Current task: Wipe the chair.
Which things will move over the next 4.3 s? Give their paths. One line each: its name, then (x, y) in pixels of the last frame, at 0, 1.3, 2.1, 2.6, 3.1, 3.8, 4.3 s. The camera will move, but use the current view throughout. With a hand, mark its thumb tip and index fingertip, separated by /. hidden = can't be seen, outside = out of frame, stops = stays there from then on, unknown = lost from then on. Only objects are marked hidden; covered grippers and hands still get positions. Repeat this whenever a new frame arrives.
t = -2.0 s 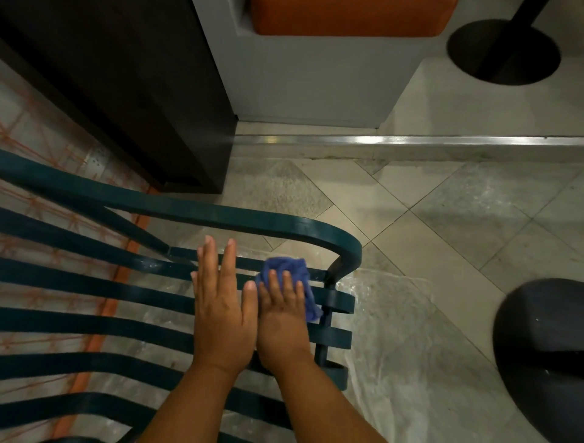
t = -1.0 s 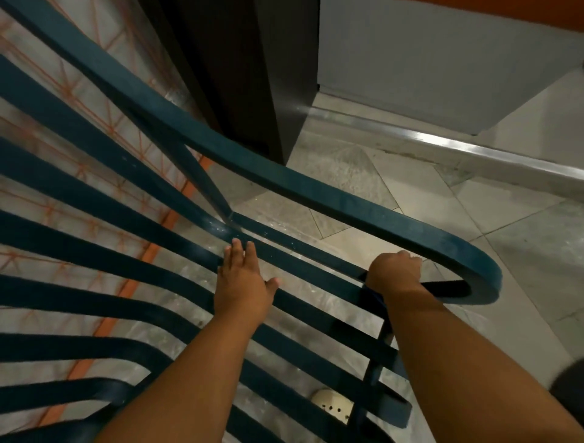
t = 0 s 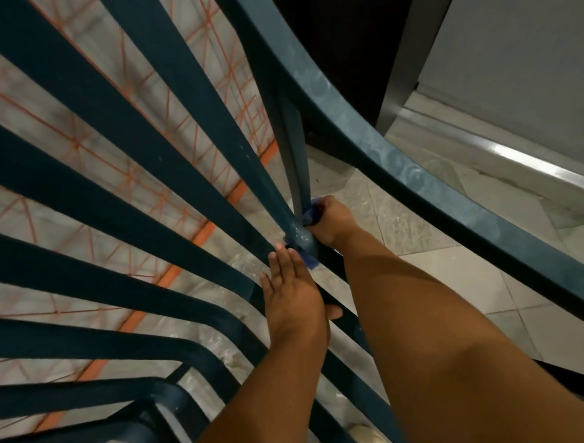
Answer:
blue cleaning rag: (307, 233) (444, 283) (310, 241) (340, 256) (225, 146) (307, 226) (406, 295)
left hand: (336, 299)/(286, 242) (335, 300)/(288, 248) (272, 278)/(260, 234) (265, 271)/(253, 235) (229, 254)/(200, 190) (233, 271)/(190, 198) (321, 337)/(313, 282)
right hand: (304, 226)/(310, 210) (451, 270)/(439, 273) (302, 238)/(297, 242) (336, 267)/(342, 254) (220, 156)/(231, 126) (290, 266)/(308, 219) (372, 339)/(397, 287)

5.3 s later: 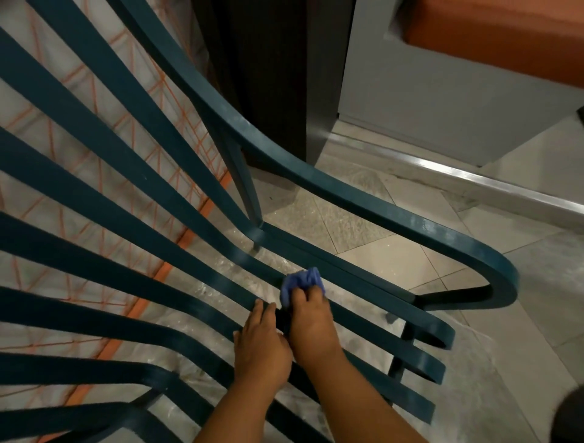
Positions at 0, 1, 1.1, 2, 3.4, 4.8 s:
blue cleaning rag: (300, 284) (53, 123) (112, 158) (6, 258) (157, 337) (198, 370)
left hand: (281, 328)/(270, 296) (104, 270)/(46, 224) (100, 286)/(48, 240) outside outside outside
right hand: (283, 314)/(288, 284) (47, 144)/(51, 90) (109, 177)/(113, 135) (34, 290)/outside (159, 333)/(151, 309) (213, 391)/(190, 363)

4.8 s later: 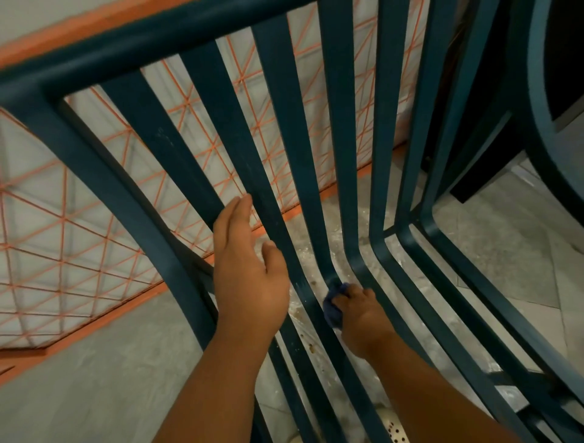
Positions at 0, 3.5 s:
blue cleaning rag: (334, 303) (257, 327)
left hand: (265, 238)/(248, 191) (255, 321)/(256, 319)
right hand: (340, 326)/(329, 294) (258, 352)/(245, 336)

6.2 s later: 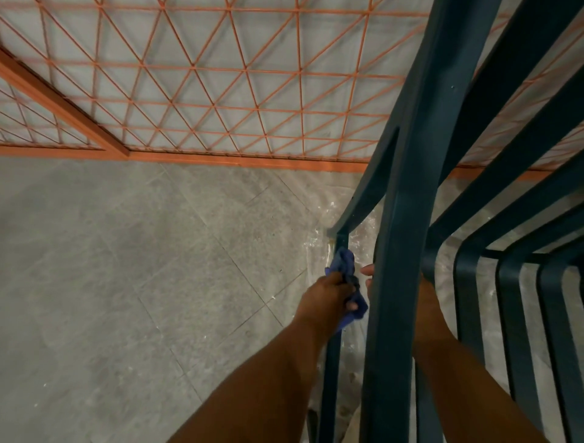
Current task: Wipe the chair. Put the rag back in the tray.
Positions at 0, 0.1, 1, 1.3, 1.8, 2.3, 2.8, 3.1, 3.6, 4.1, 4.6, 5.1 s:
blue cleaning rag: hidden hidden (360, 231) (363, 183) hidden hidden hidden hidden hidden hidden hidden hidden

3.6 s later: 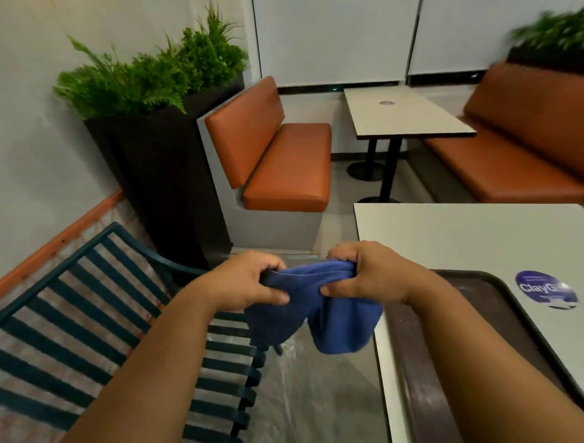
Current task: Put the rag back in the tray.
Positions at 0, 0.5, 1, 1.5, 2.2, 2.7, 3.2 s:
blue cleaning rag: (315, 301) (392, 326) (470, 340) (495, 320) (475, 401) (468, 400) (499, 400)
left hand: (289, 298)/(288, 289) (414, 287)/(413, 272) (399, 312)/(399, 317) (444, 285)/(458, 281) (445, 425)/(436, 410) outside/(442, 429) (464, 371)/(457, 377)
right hand: (323, 288)/(330, 281) (389, 305)/(387, 279) (479, 289)/(469, 279) (568, 316)/(573, 305) (514, 419)/(515, 383) outside (556, 397)/(561, 405)

